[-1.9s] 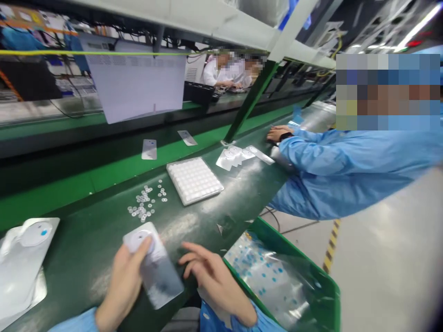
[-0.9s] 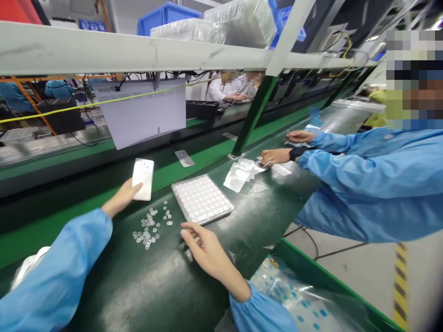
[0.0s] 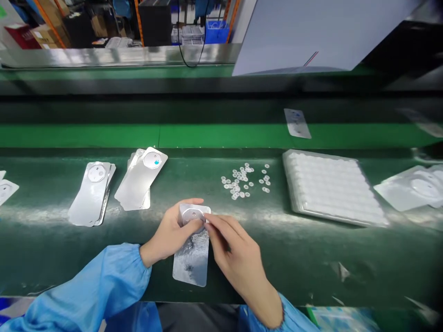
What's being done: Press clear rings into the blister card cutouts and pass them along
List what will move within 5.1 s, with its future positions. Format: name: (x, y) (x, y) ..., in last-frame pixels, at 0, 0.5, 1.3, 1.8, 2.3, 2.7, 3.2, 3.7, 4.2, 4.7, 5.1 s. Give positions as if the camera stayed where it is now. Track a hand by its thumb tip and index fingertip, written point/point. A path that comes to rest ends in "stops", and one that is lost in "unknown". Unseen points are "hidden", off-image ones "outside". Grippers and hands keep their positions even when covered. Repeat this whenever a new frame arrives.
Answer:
silver card with round cutout panel: (192, 245) (190, 248) (198, 246) (203, 254) (189, 242) (187, 237) (185, 238) (183, 237) (185, 239) (187, 238) (183, 236)
small clear ring: hidden hidden hidden hidden (238, 191) (210, 220) (206, 224) (201, 219) stops
left hand: (204, 222)/(202, 203) (196, 220)/(205, 205) (202, 215)/(196, 198) (210, 221)/(205, 205) (200, 215)/(191, 192) (203, 225)/(206, 212) (207, 229)/(208, 220) (201, 226)/(181, 182) (199, 226)/(180, 185) (201, 217)/(191, 190) (201, 217)/(194, 194)

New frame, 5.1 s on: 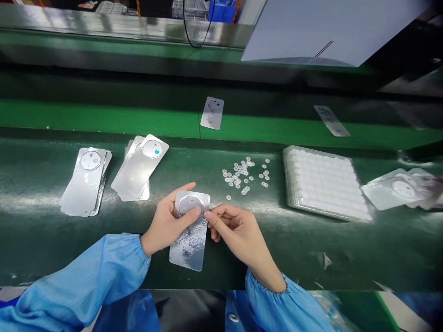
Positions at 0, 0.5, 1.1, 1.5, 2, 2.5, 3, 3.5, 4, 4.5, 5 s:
right hand: (202, 215)/(210, 224) (202, 216)/(209, 225) (203, 215)/(209, 226) (202, 215)/(208, 224) (203, 214)/(209, 223) (202, 215)/(209, 224) (204, 215)/(208, 226) (202, 217)/(207, 227) (245, 198)/(242, 199) (227, 197)/(227, 201) (230, 200)/(231, 202)

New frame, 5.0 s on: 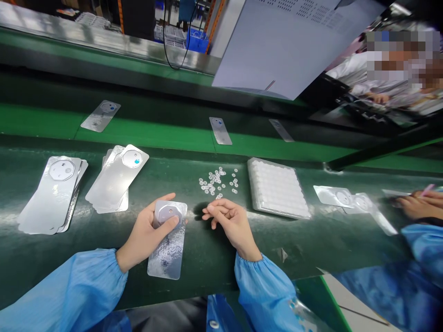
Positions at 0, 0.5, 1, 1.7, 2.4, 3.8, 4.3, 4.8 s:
small clear ring: (206, 209) (198, 220) (198, 221) (197, 222) (196, 222) hidden hidden (204, 209)
left hand: (182, 217)/(172, 196) (182, 217)/(173, 196) (181, 219)/(173, 196) (180, 218)/(173, 195) (180, 219)/(173, 195) (62, 171)/(51, 164) (63, 179)/(56, 165) (64, 180)/(54, 164)
right hand: (206, 207)/(207, 209) (200, 224)/(197, 226) (200, 225)/(198, 229) stops

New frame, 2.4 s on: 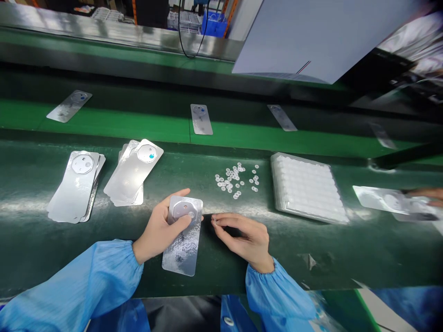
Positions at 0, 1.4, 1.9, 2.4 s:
small clear ring: (213, 219) hidden hidden (221, 206)
left hand: (195, 216)/(188, 190) (81, 165)/(72, 158) (83, 172)/(76, 159) (84, 173)/(75, 158)

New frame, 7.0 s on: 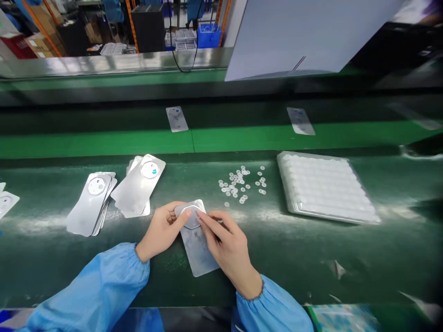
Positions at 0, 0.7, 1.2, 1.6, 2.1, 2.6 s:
silver card with round cutout panel: (199, 240) (199, 237) (208, 235) (195, 245) (181, 247) (183, 243)
left hand: (195, 212)/(196, 210) (192, 212)/(194, 210) (186, 244)/(184, 262) (192, 251)/(193, 254) (185, 219)/(184, 223) (180, 212)/(184, 226)
right hand: (205, 222)/(195, 213) (199, 222)/(200, 218) (222, 260)/(206, 263) (210, 253)/(195, 254) (183, 225)/(182, 224) (185, 222)/(184, 224)

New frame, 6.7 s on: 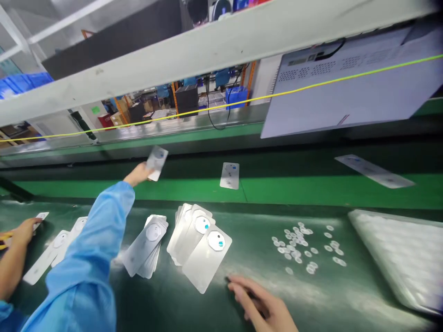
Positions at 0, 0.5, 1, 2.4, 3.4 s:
silver card with round cutout panel: (156, 163) (241, 312) (247, 324) (256, 330) (248, 322)
left hand: (163, 170)/(160, 170) (253, 289)/(245, 259) (257, 290)/(254, 295) (249, 283)/(259, 283) (242, 278)/(252, 277)
right hand: (232, 283)/(223, 277) (238, 306)/(250, 324) (274, 302)/(254, 288) outside outside

